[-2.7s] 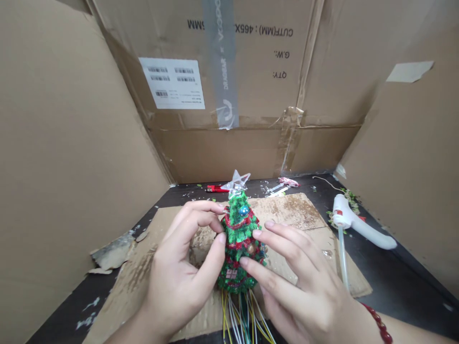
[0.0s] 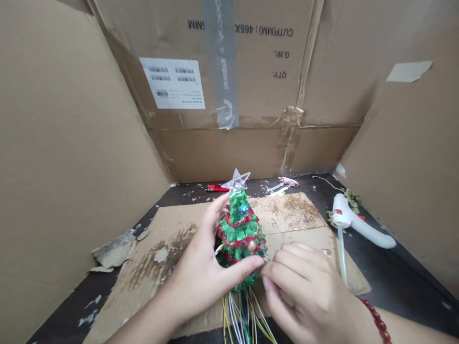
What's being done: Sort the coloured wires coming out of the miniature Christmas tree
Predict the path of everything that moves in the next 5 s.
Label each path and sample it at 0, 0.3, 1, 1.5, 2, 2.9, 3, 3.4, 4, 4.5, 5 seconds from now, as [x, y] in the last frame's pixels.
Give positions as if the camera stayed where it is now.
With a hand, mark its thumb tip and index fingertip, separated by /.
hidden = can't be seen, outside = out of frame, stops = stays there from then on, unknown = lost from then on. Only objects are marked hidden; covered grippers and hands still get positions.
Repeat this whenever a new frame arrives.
miniature Christmas tree: [241, 239] [231, 234] [231, 249] [250, 262] [247, 259] [242, 254] [243, 253] [248, 257] [252, 259] [247, 260] [249, 263]
bundle of coloured wires: [244, 318] [246, 320] [266, 328] hidden hidden [278, 332] [277, 332] [280, 333] hidden hidden hidden
left hand: [253, 254]/[230, 200] [247, 237]/[231, 219] [217, 217]/[235, 215] [236, 233]/[234, 222] [233, 231]/[231, 219] [230, 229]/[231, 217] [230, 229]/[231, 217] [244, 237]/[238, 221] [251, 245]/[239, 220] [244, 239]/[244, 231] [243, 241]/[246, 226]
right hand: [271, 279]/[265, 288] [280, 275]/[269, 284] [256, 283]/[253, 292] [255, 274]/[243, 266] [253, 283]/[245, 263] [252, 286]/[247, 262] [254, 284]/[246, 263] [257, 270]/[243, 262] [256, 293]/[246, 263] [251, 302]/[245, 262] [246, 291]/[236, 255]

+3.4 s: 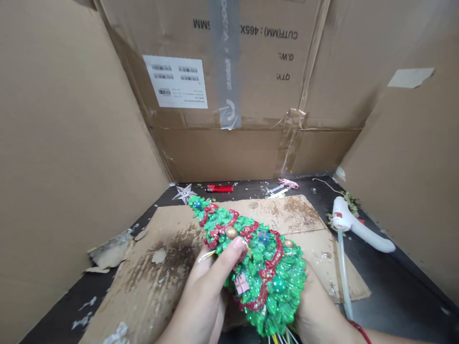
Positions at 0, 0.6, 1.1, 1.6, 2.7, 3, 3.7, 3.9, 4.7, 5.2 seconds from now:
miniature Christmas tree: [250, 259] [254, 261] [249, 262] [251, 265] [258, 258] [254, 258] [242, 248] [243, 249] [213, 219] [184, 200]
bundle of coloured wires: [283, 338] hidden hidden hidden hidden [287, 337] [273, 332] [274, 333] [251, 281] [233, 255]
left hand: [247, 238]/[239, 222] [255, 246]/[240, 221] [247, 240]/[245, 233] [246, 243]/[248, 227] [256, 260]/[252, 228] [249, 251]/[250, 232] [239, 238]/[226, 219] [241, 240]/[235, 230] [206, 202]/[213, 197] [180, 191]/[182, 184]
right hand: [261, 272]/[245, 265] [259, 296]/[248, 265] [253, 305]/[246, 264] [248, 293]/[237, 256] [258, 260]/[243, 245] [259, 285]/[257, 258] [259, 296]/[270, 318] [263, 295]/[274, 328] [261, 295]/[270, 314] [258, 297]/[269, 314]

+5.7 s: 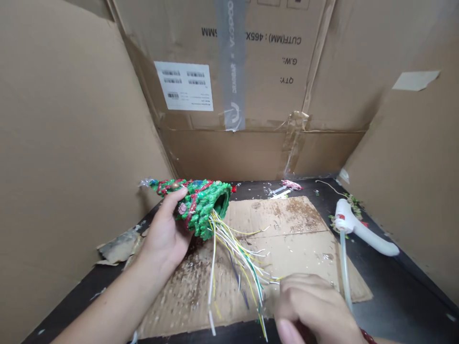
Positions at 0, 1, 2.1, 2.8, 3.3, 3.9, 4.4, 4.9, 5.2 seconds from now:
miniature Christmas tree: [195, 202] [227, 233] [216, 218] [218, 219] [208, 213] [199, 206] stops
bundle of coloured wires: [238, 258] [260, 298] [252, 263] [247, 268] [255, 257] [251, 269] [243, 253] stops
left hand: [192, 191]/[193, 185] [220, 218]/[229, 207] [210, 200]/[218, 198] [219, 213]/[220, 203] [215, 208]/[209, 196] [195, 195]/[196, 185] [194, 194]/[197, 184] stops
right hand: [280, 317]/[293, 341] outside [259, 288]/[272, 310] [282, 295]/[263, 271] [263, 286]/[273, 299] [276, 316]/[263, 327] [266, 280]/[260, 305] [258, 284]/[269, 303] [252, 287]/[257, 302]

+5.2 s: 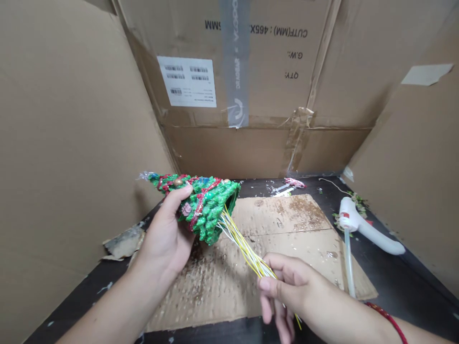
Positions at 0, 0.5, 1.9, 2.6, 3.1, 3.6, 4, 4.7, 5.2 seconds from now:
miniature Christmas tree: [200, 202] [202, 203] [208, 207] stops
bundle of coloured wires: [248, 252] [244, 247] [243, 254] [249, 279] [257, 279] [254, 280] [251, 281] stops
left hand: [196, 190]/[198, 182] [201, 191]/[202, 184] [208, 202]/[209, 188] [204, 191]/[207, 189] stops
right hand: [257, 283]/[262, 298] [273, 281]/[270, 292] [266, 294]/[267, 294] outside outside unknown

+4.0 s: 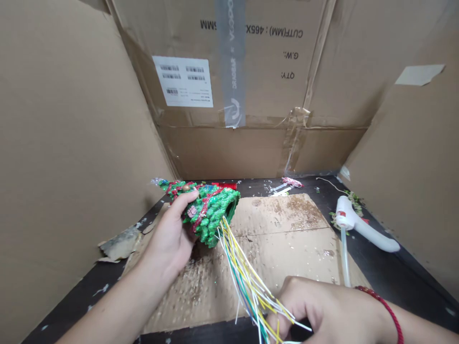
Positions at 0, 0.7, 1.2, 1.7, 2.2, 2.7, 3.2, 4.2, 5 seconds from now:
bundle of coloured wires: [248, 281] [247, 279] [245, 279] [250, 257] [247, 260] [246, 259] [244, 256] stops
right hand: outside outside outside [267, 247]/[276, 263] [269, 293]/[292, 304] [268, 323]/[283, 320] [277, 299]/[286, 312] [286, 271]/[275, 270] [291, 288]/[288, 304]

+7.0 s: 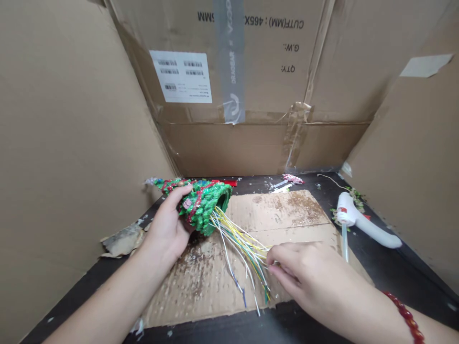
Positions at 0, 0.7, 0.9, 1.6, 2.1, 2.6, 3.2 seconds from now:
right hand: [277, 269]/[284, 280] [272, 267]/[270, 278] [274, 274]/[281, 288] [286, 304]/[277, 303] [282, 308]/[288, 315] [286, 308]/[291, 318] [285, 304]/[275, 313]

